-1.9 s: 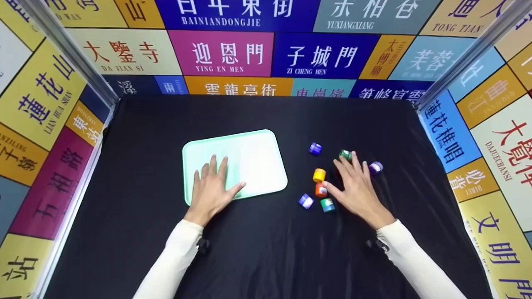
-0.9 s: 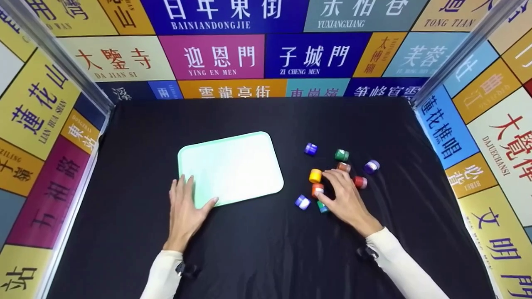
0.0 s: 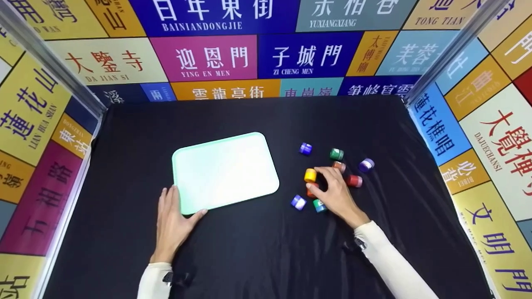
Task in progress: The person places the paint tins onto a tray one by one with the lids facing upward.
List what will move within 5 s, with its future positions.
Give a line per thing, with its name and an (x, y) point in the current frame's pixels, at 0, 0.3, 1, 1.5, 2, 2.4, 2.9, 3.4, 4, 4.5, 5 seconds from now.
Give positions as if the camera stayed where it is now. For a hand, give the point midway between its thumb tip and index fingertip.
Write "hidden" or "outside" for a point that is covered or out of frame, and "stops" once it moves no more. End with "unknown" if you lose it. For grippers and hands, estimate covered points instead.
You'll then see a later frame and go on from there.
yellow paint tin: (310, 175) (310, 175) (309, 175) (297, 170) (282, 169) (269, 168) (253, 171) (233, 181) (217, 187) stops
right hand: (316, 173) (315, 172) (313, 172) (302, 167) (286, 167) (273, 165) (257, 168) (238, 178) (222, 184) (221, 188) (239, 182)

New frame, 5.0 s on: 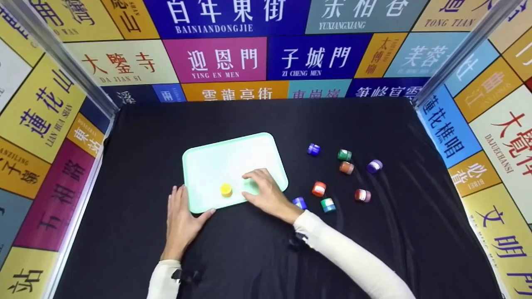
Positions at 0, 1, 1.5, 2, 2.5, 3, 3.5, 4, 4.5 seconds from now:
dark blue paint tin: (313, 149) (313, 149) (313, 149) (314, 149) (314, 150) (309, 151) (296, 150) (281, 153) (262, 158)
right hand: (248, 182) (304, 156) (322, 148) (318, 146) (316, 146) (311, 147) (299, 148) (285, 152) (267, 156)

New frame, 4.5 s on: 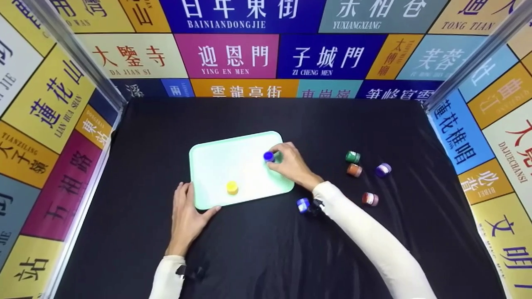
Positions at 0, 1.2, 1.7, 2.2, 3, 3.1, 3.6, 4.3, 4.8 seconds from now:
dark blue paint tin: (269, 157) (233, 171) stops
right hand: (274, 155) (237, 168) (241, 169) (259, 163) (283, 171) (285, 173) (296, 184) (301, 195) (303, 203)

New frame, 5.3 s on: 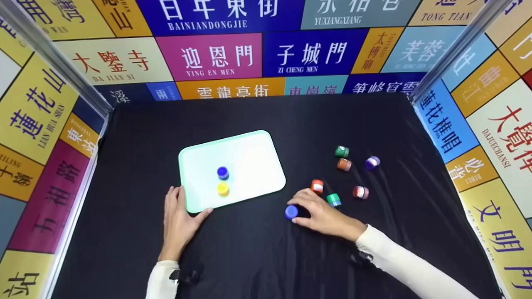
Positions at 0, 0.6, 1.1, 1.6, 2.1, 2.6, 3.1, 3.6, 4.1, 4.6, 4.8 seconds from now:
light blue paint tin: (292, 212) (291, 211) (280, 202) (273, 189) (258, 186) (247, 182) (243, 180) stops
right hand: (295, 209) (294, 208) (283, 200) (275, 187) (261, 185) (250, 181) (246, 178) (245, 178) (256, 174) (278, 171) (288, 172)

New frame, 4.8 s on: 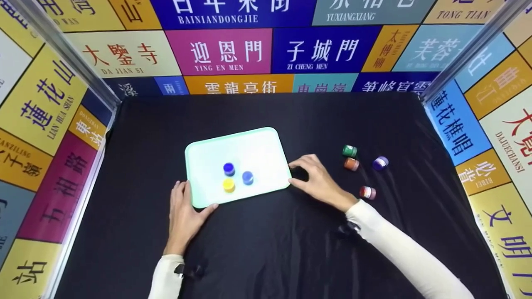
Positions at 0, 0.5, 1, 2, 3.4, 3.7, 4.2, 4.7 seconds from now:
bright orange paint tin: (324, 185) (324, 185) (323, 186) (321, 190) (319, 186) (317, 180) (313, 173) (306, 168)
right hand: (294, 170) (314, 173) (328, 175) (324, 186) (321, 184) (318, 178) (314, 172) (307, 168)

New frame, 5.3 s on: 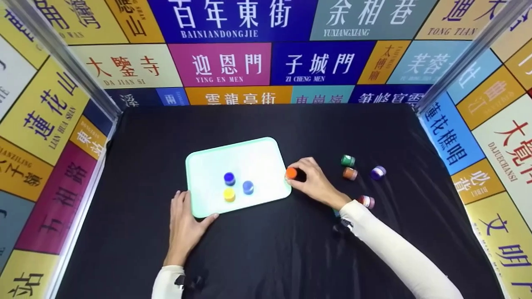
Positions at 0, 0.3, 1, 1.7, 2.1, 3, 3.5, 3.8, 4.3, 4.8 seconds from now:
bright orange paint tin: (291, 174) (284, 171) (264, 166) (243, 163) (237, 161) stops
right hand: (292, 173) (285, 171) (266, 165) (245, 162) (239, 160) (274, 149) (305, 150) (323, 152) (346, 162) (354, 168)

